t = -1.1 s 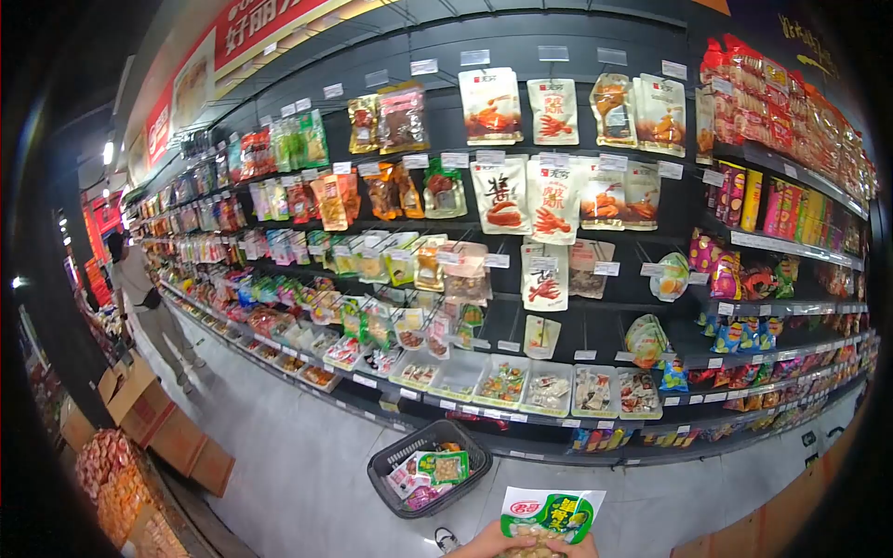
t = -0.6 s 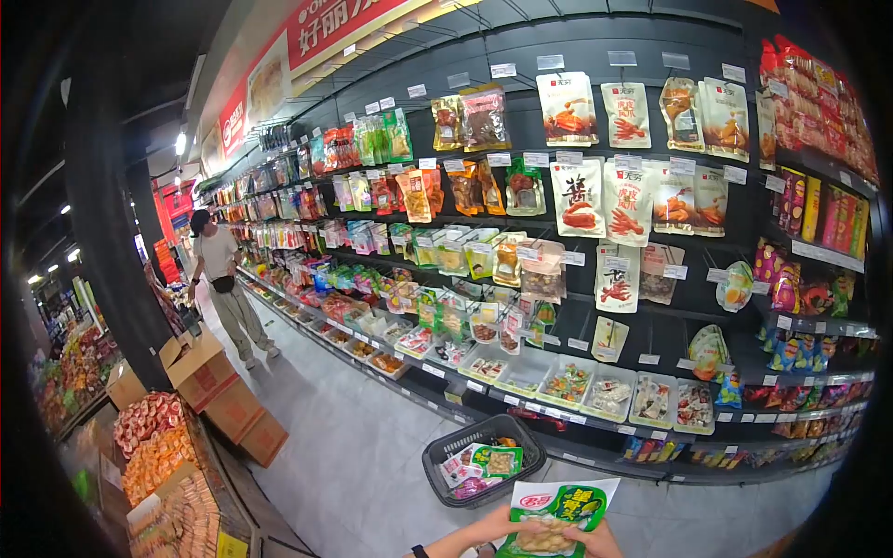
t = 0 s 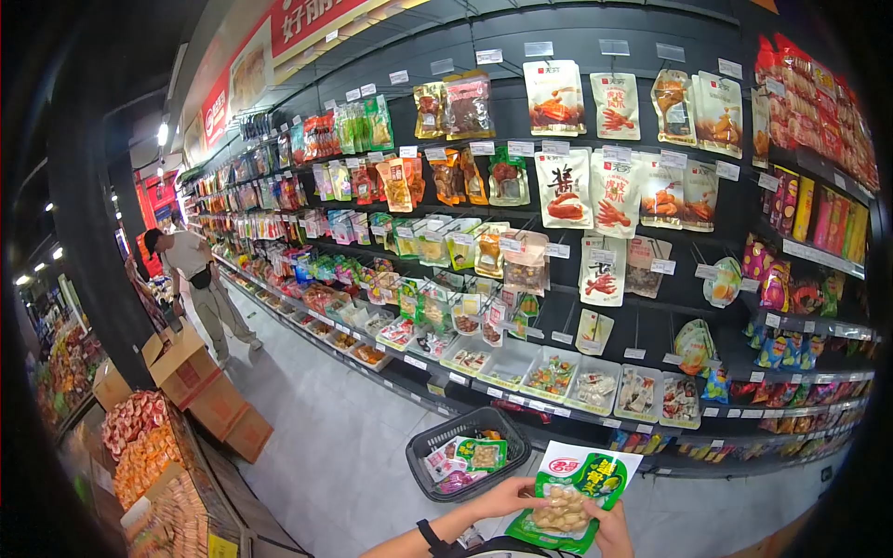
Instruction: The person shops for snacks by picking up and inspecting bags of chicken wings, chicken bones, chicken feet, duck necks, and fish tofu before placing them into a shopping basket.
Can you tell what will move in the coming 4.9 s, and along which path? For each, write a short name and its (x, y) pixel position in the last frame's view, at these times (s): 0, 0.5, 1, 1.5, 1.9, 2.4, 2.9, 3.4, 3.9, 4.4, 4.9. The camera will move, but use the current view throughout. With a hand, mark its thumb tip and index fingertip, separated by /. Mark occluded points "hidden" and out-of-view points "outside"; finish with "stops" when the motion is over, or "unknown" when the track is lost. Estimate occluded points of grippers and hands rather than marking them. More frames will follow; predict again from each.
green and white snack bag: (571, 499) (534, 508) (493, 493) (359, 455) (319, 426) (308, 373) (311, 340) (321, 320) (346, 302) (365, 307) (378, 311)
left hand: (544, 504)/(550, 492) (522, 517)/(524, 503) (472, 497)/(479, 488) (342, 457)/(353, 455) (304, 426)/(314, 426) (297, 372)/(303, 374) (302, 340)/(308, 342) (317, 317)/(323, 321) (343, 295)/(348, 298) (362, 294)/(366, 298) (375, 302)/(378, 304)
right hand: (584, 506)/(591, 489) (550, 509)/(550, 496) (504, 498)/(505, 489) (369, 454)/(375, 452) (329, 420)/(336, 425) (319, 370)/(319, 375) (330, 322)/(329, 328) (335, 307)/(336, 313) (357, 294)/(358, 299) (380, 300)/(379, 306) (389, 302)/(390, 310)

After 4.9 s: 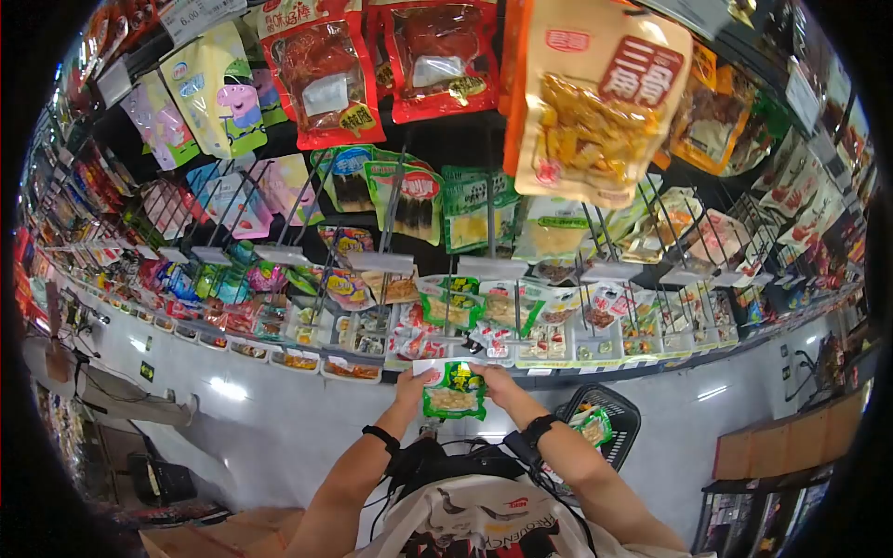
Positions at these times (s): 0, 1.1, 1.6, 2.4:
green and white snack bag: (455, 388) (445, 354) (443, 350) (446, 343)
left hand: (434, 370)/(435, 367) (426, 339)/(430, 336) (428, 336)/(427, 335) (433, 334)/(435, 336)
right hand: (469, 363)/(468, 368) (467, 337)/(471, 345) (462, 331)/(462, 339) (463, 327)/(463, 333)

